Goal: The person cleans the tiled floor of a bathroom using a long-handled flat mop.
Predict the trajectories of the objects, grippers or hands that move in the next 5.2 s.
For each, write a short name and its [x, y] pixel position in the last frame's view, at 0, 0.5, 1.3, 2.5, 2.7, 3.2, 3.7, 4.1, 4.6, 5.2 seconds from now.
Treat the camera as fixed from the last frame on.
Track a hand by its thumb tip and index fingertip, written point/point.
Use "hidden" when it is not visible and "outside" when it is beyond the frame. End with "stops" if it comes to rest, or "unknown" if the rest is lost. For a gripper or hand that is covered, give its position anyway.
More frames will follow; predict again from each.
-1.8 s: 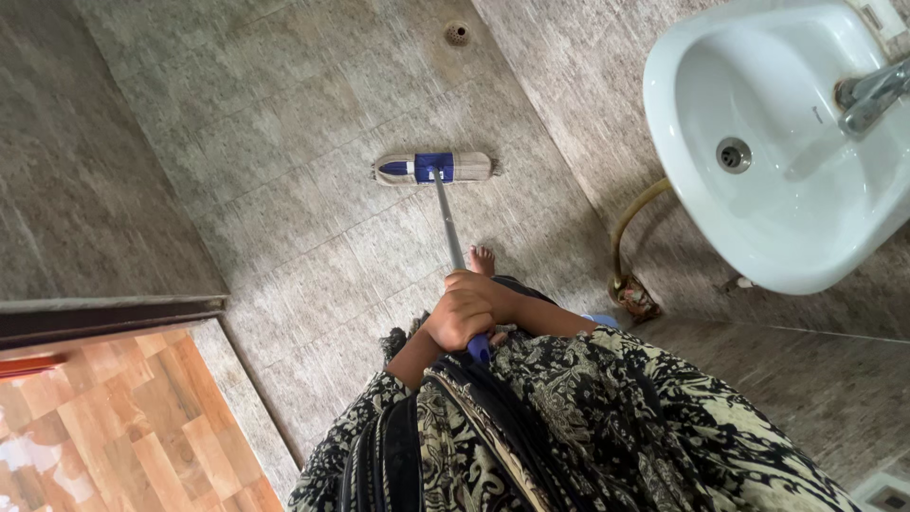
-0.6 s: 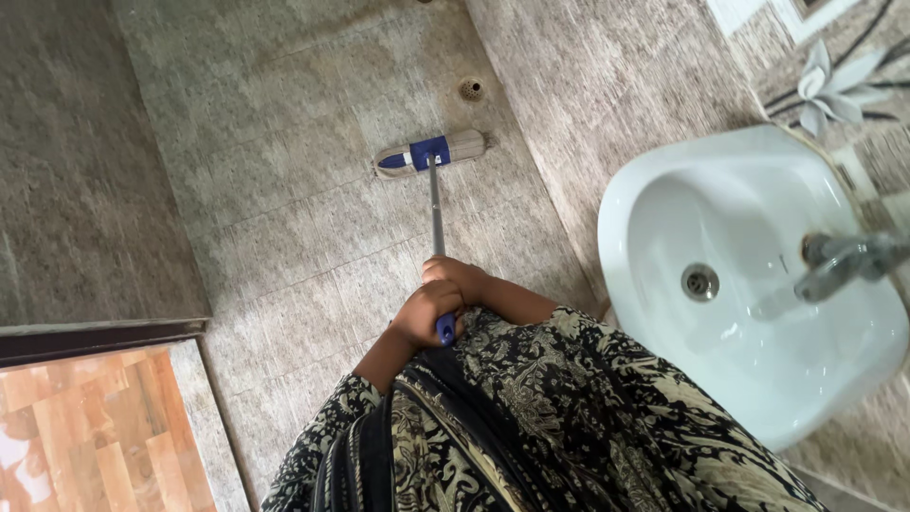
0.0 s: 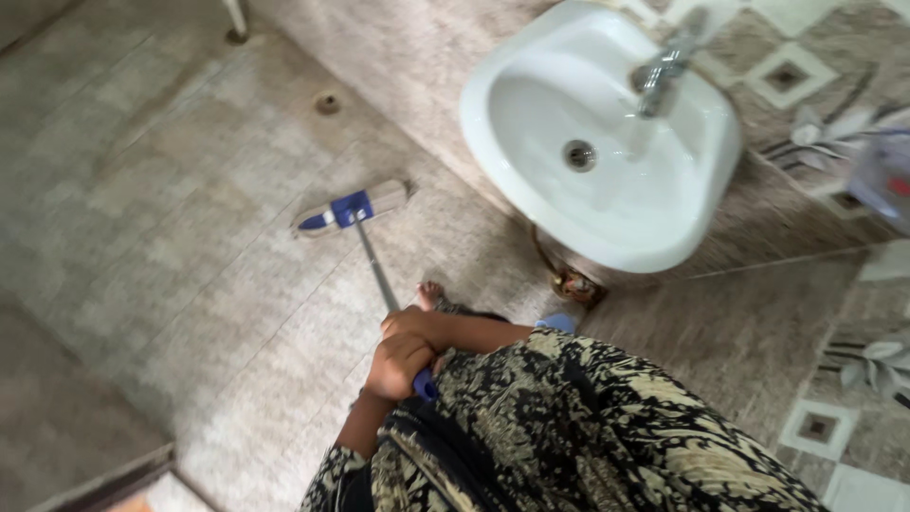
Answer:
long-handled blue and grey flat mop: [374, 262] [368, 214] [356, 212] [315, 146] [308, 135] [312, 181] [316, 258] [305, 226] [262, 125] [262, 138]
left hand: [439, 361]/[429, 359] [427, 310]/[414, 312] [421, 306]/[413, 298] [382, 233]/[378, 230] [384, 219]/[383, 212] [384, 264]/[381, 259] [391, 336]/[381, 336] [392, 302]/[381, 300] [343, 199]/[335, 193] [341, 208]/[337, 205]
right hand: [399, 356]/[398, 347] [388, 321]/[388, 313] [382, 298]/[394, 293] [356, 236]/[360, 234] [355, 226]/[360, 223] [358, 266]/[361, 256] [372, 338]/[368, 323] [365, 305]/[367, 298] [327, 218]/[327, 209] [315, 219]/[323, 213]

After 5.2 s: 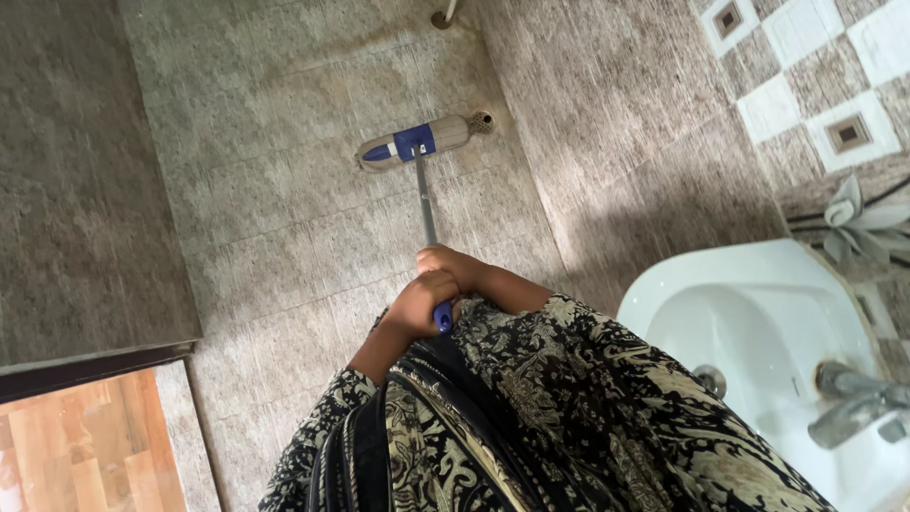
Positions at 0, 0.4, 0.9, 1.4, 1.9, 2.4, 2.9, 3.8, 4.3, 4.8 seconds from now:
long-handled blue and grey flat mop: [425, 198] [411, 240] [412, 192] [428, 87] [427, 93] [411, 163] [418, 134] [434, 26] [422, 91] [418, 113]
left hand: [456, 306]/[454, 301] [445, 345]/[435, 348] [440, 308]/[432, 302] [474, 194]/[466, 186] [464, 209]/[464, 199] [442, 269]/[432, 266] [454, 228]/[444, 224] [481, 130]/[481, 119] [460, 185]/[453, 181] [463, 207]/[455, 199]
right hand: [426, 287]/[436, 282] [411, 332]/[416, 325] [412, 292]/[413, 286] [443, 190]/[444, 185] [440, 191]/[448, 187] [417, 260]/[422, 249] [428, 232]/[429, 226] [456, 132]/[457, 125] [434, 188]/[438, 178] [433, 215]/[430, 209]

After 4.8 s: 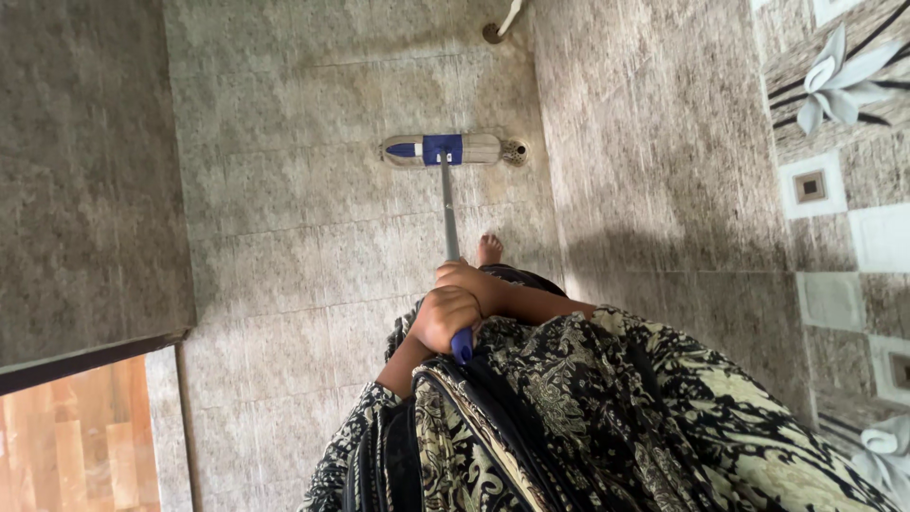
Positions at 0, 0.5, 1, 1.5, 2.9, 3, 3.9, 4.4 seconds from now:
long-handled blue and grey flat mop: [449, 206] [478, 126] [490, 80] [462, 177] [410, 50] [412, 55] [436, 149] [384, 68]
left hand: [477, 331]/[471, 324] [522, 239]/[513, 232] [543, 195]/[539, 187] [534, 272]/[529, 263] [509, 142]/[500, 137] [509, 151]/[501, 143] [529, 214]/[520, 219] [486, 148]/[474, 140]
right hand: [445, 308]/[443, 299] [479, 236]/[480, 228] [513, 181]/[515, 174] [489, 262]/[491, 259] [464, 154]/[465, 150] [465, 153]/[464, 151] [478, 230]/[463, 235] [437, 155]/[427, 163]

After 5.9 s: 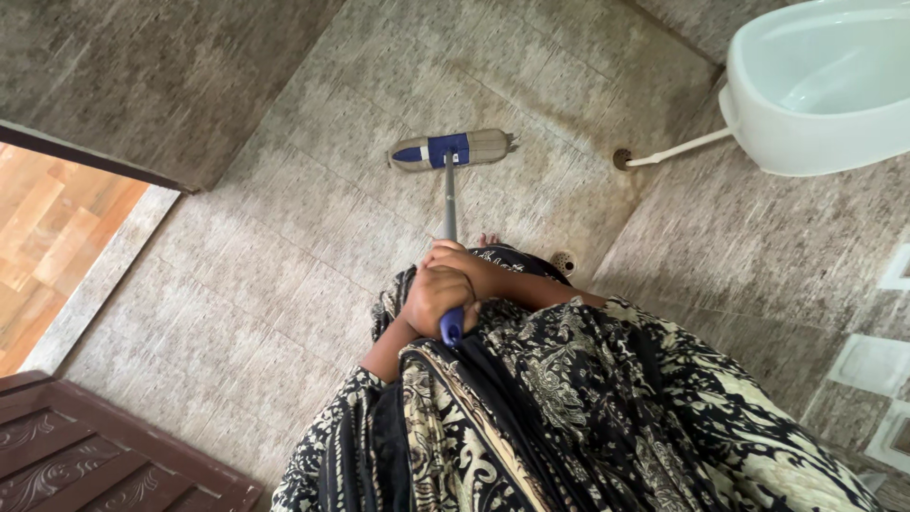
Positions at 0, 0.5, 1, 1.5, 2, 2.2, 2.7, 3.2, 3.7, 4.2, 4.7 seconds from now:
long-handled blue and grey flat mop: [449, 199] [454, 132] [463, 14] [454, 32] [424, 137] [418, 136] [416, 58] outside [423, 31] [415, 129] [405, 90]
left hand: [474, 304]/[462, 307] [491, 258]/[485, 250] [491, 135]/[487, 125] [476, 149]/[476, 140] [456, 233]/[446, 232] [458, 232]/[447, 231] [457, 155]/[450, 152] [477, 85]/[474, 68] [462, 140]/[457, 126] [471, 214]/[458, 216] [461, 188]/[451, 187]
right hand: [439, 291]/[425, 274] [457, 242]/[445, 235] [459, 135]/[455, 128] [446, 143]/[444, 137] [423, 236]/[427, 231] [430, 241]/[415, 224] [433, 183]/[431, 177] [447, 93]/[438, 89] [432, 142]/[427, 135] [433, 230]/[428, 212] [433, 208]/[427, 200]

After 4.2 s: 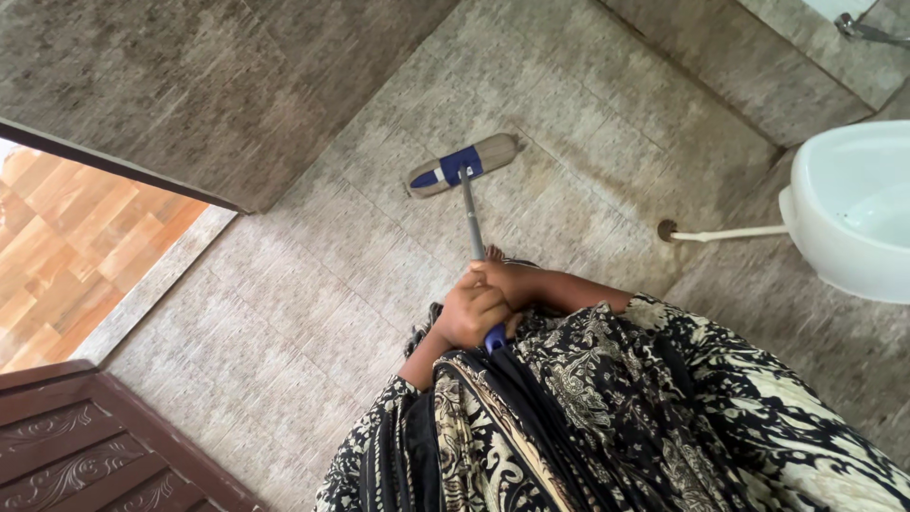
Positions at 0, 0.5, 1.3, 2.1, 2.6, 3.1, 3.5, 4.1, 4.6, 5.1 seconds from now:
long-handled blue and grey flat mop: [472, 216] [467, 175] [466, 30] [447, 104] [448, 109] [474, 6] outside [456, 2] [435, 20] outside
left hand: [516, 313]/[503, 314] [510, 283]/[500, 282] [497, 137]/[487, 128] [450, 204]/[449, 195] [453, 207]/[440, 200] [457, 96]/[448, 88] [477, 88]/[475, 79] [425, 89]/[427, 89] [401, 103]/[401, 98] [441, 18]/[440, 7]
right hand: [475, 311]/[471, 291] [476, 286]/[472, 276] [477, 156]/[474, 148] [437, 217]/[435, 195] [436, 200]/[433, 191] [432, 106]/[427, 96] [459, 99]/[458, 88] [410, 89]/[408, 87] [390, 126]/[389, 112] [423, 56]/[425, 45]

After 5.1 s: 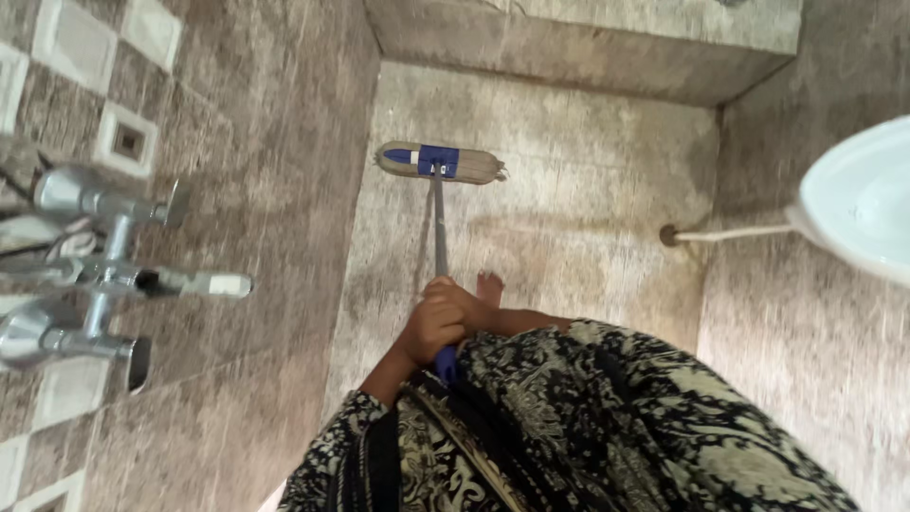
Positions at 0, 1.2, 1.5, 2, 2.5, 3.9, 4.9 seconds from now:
long-handled blue and grey flat mop: [439, 220] [367, 248] [369, 239] [397, 143] [419, 103] [435, 196] [482, 135]
left hand: [464, 346]/[455, 335] [391, 358]/[381, 349] [375, 367]/[349, 360] [400, 250]/[388, 243] [429, 214]/[421, 205] [430, 320]/[417, 304] [469, 259]/[473, 245]
right hand: [429, 324]/[424, 312] [379, 339]/[371, 324] [370, 332]/[364, 320] [384, 243]/[379, 232] [413, 212]/[402, 196] [413, 290]/[414, 279] [456, 244]/[450, 225]

